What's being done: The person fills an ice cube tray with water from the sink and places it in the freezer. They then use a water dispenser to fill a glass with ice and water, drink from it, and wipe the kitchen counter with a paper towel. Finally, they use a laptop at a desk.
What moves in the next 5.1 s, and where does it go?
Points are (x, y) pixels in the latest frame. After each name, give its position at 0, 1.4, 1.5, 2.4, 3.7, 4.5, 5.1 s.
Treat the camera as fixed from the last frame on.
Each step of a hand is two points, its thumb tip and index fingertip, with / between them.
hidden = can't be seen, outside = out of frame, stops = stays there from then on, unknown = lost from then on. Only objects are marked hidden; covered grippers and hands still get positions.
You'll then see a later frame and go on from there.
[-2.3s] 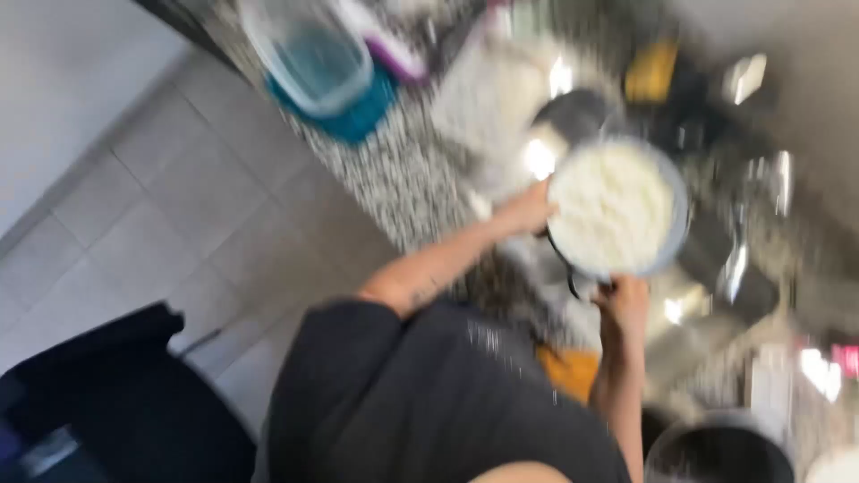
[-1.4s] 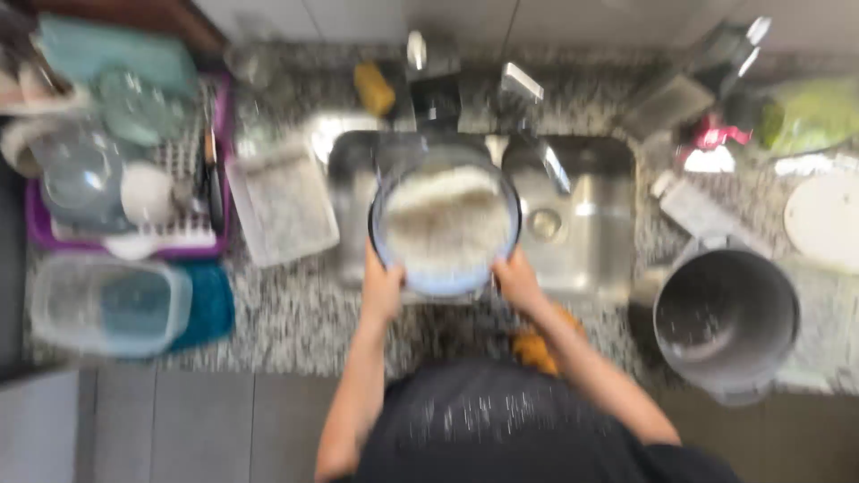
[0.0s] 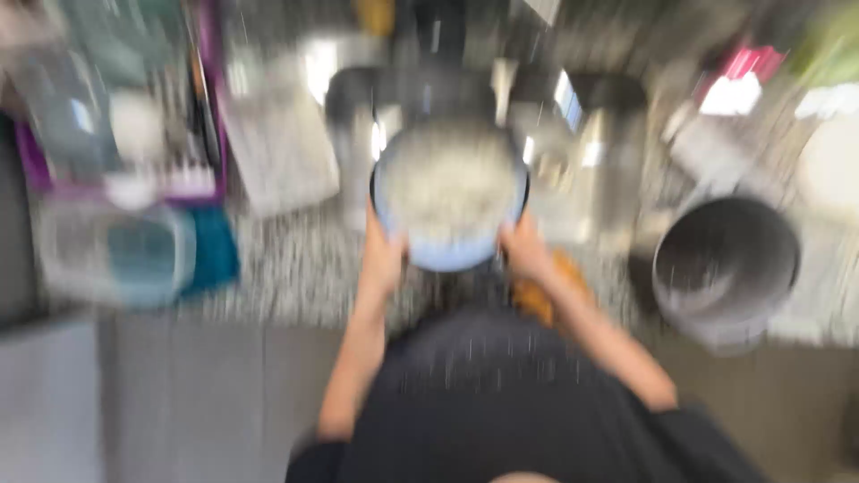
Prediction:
colander of cooked rice: (450, 192) (457, 174) (476, 180) (556, 153) (564, 162) stops
gray metal pot: (725, 272) (725, 272) (725, 272) (725, 272) (725, 272) (743, 286) outside
orange cloth: (553, 288) (553, 288) (553, 288) (553, 288) (651, 388) (745, 352) outside
left hand: (413, 225)/(374, 183) (364, 149)/(358, 124) (365, 151)/(364, 125) (372, 190)/(400, 189) (534, 288)/(535, 278) (684, 233)/(697, 229) outside
right hand: (495, 214)/(511, 196) (501, 221)/(506, 213) (515, 225)/(518, 215) (557, 204)/(562, 205) (684, 391)/(680, 379) (806, 398)/(791, 369) outside

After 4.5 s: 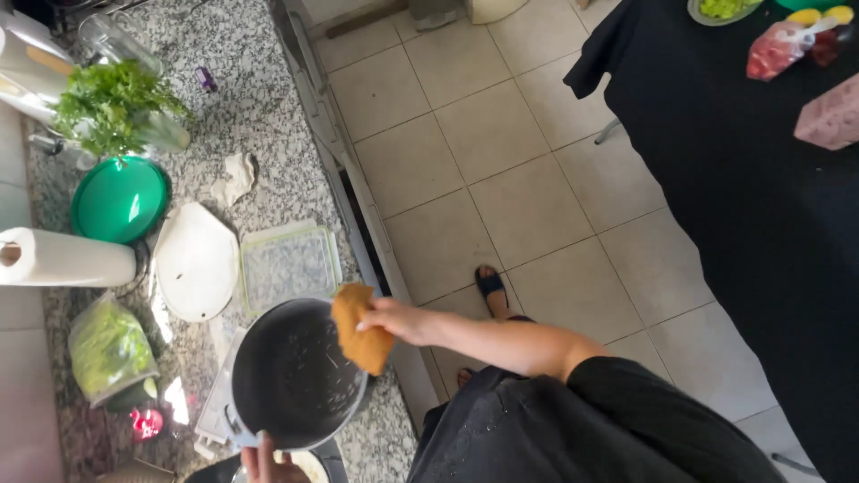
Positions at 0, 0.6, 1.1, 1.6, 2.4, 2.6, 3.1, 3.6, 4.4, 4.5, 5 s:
gray metal pot: (301, 373) (410, 79) outside outside outside outside hidden hidden hidden hidden hidden
orange cloth: (360, 329) (473, 76) outside outside outside outside (228, 22) (228, 22) (228, 22) (228, 22) hidden
white cutting board: (196, 262) (196, 262) (196, 262) (196, 262) (196, 262) (196, 262) (196, 262) (196, 262) (193, 263) (195, 258) (181, 249)
left hand: (276, 445)/(267, 438) (338, 100)/(316, 100) outside/(266, 4) outside/(251, 2) outside outside/(409, 5) (447, 28)/(454, 41) (382, 112)/(383, 124) (306, 232)/(296, 240) (306, 234)/(300, 245) outside/(270, 480)
right hand: (356, 327)/(347, 319) (464, 42)/(462, 62) outside outside outside outside outside/(285, 18) (253, 158)/(236, 171) (165, 210)/(163, 208) (181, 209)/(165, 207) (174, 175)/(167, 176)

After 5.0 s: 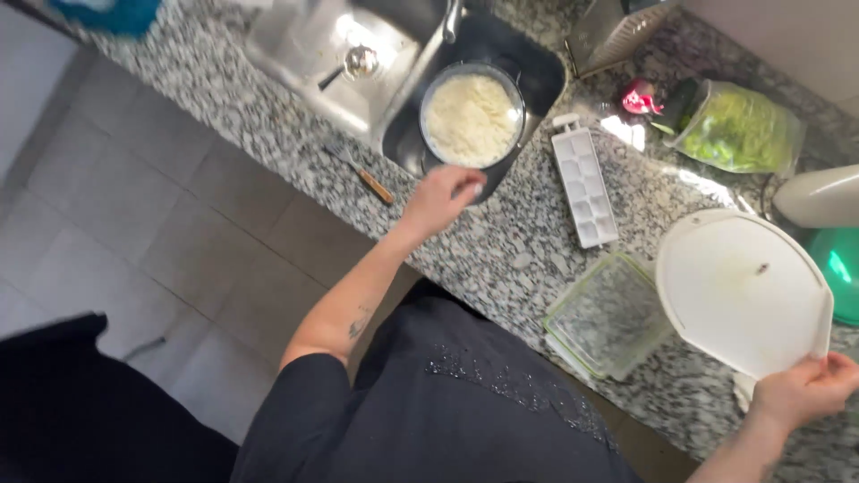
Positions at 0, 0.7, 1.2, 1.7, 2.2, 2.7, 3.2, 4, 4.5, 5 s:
white cutting board: (742, 291) (352, 58) (357, 15) (347, 33) (319, 32) (536, 285) (694, 378) (679, 370) stops
white ice cube tray: (584, 184) (584, 184) (584, 184) (584, 184) (584, 184) (584, 184) (578, 182) (425, 139) (362, 115) (482, 206)
chrome swivel faucet: (454, 16) outside outside outside outside stops
left hand: (477, 185)/(485, 180) outside unknown
right hand: (819, 364)/(827, 359) (376, 57)/(388, 41) (378, 4)/outside (354, 29)/(366, 8) (348, 32)/(349, 14) (535, 352)/(557, 352) (688, 437)/(711, 451) (445, 165)/(443, 151) (378, 132)/(377, 125) (478, 255)/(497, 244)

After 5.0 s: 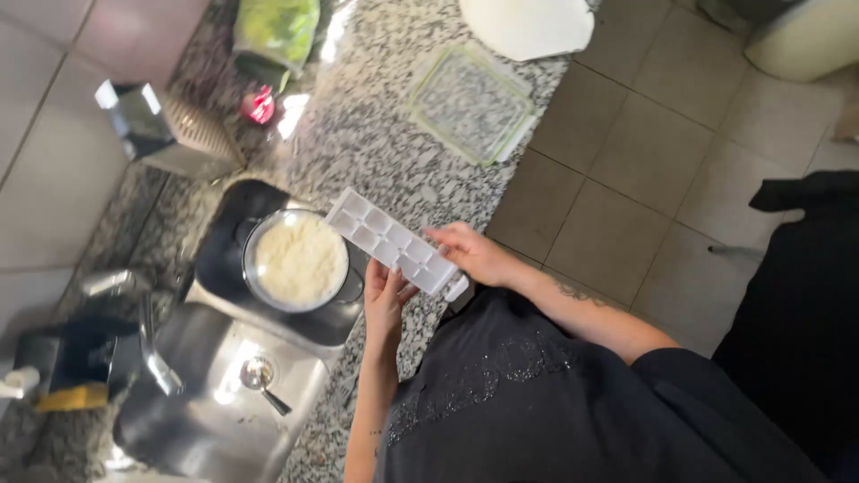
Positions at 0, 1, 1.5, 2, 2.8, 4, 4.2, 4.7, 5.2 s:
white ice cube tray: (395, 243) (406, 179) (406, 179) (406, 179) (406, 179) (406, 179) (409, 179) (365, 249) outside
clear glass mug: hidden outside outside (429, 260) (244, 410) outside outside outside outside
left hand: (394, 267)/(379, 246) (398, 227)/(370, 231) (268, 279)/(244, 288) (137, 261)/(107, 257) (194, 378)/(212, 365) outside/(259, 466) outside outside outside
right hand: (443, 246)/(430, 228) outside unknown

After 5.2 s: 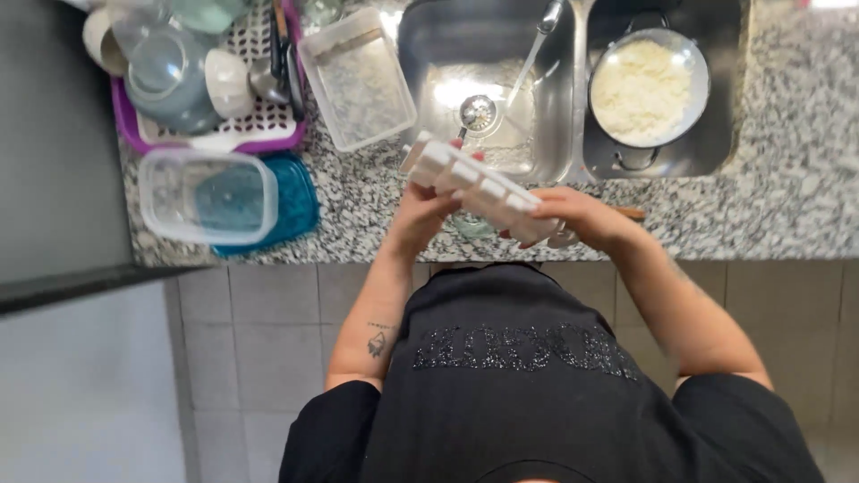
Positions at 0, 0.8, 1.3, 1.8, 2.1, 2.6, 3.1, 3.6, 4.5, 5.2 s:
white ice cube tray: (481, 190) (483, 211) (479, 198) (506, 162) (475, 201) (454, 182) (445, 155) (429, 269) (440, 179) (430, 177)
left hand: (470, 197)/(452, 146) (454, 198)/(451, 197) (448, 192)/(450, 181) (449, 202)/(457, 177) (437, 193)/(439, 172) (405, 183)/(419, 172) (464, 207)/(455, 168) (440, 244)/(439, 229) (471, 209)/(459, 183) (455, 221)/(447, 168)
right hand: (524, 207)/(507, 203) (490, 202)/(493, 212) (492, 188)/(488, 194) (519, 152)/(514, 163) (485, 188)/(482, 202) (482, 218)/(490, 202) (480, 214)/(486, 194) (467, 233)/(489, 228) (487, 211)/(491, 203) (472, 215)/(489, 194)

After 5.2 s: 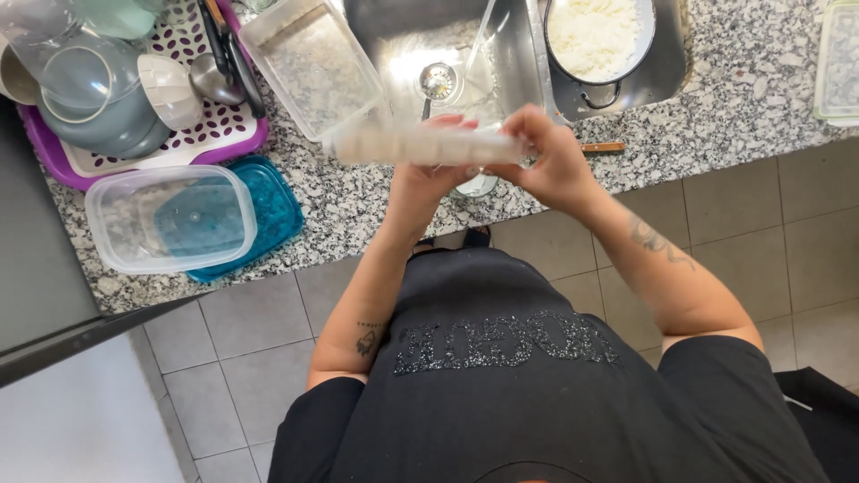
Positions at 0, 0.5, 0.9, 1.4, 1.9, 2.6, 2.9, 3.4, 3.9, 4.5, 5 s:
white ice cube tray: (427, 145) (425, 141) (453, 62) (435, 66) (434, 55) (424, 35) (424, 29) (462, 30) (498, 16) outside (447, 12)
left hand: (474, 177)/(455, 124) (439, 166)/(416, 109) (393, 58)/(395, 59) (380, 63)/(371, 61) (383, 49)/(374, 50) (374, 34)/(350, 37) (385, 19)/(355, 18) (399, 42)/(396, 37) (415, 45)/(405, 38) (477, 3)/outside (386, 34)/(377, 8)
right hand: (489, 168)/(504, 142) (519, 156)/(541, 77) outside/(542, 8) outside outside (495, 10)/(491, 22) outside/(478, 30) outside outside outside outside

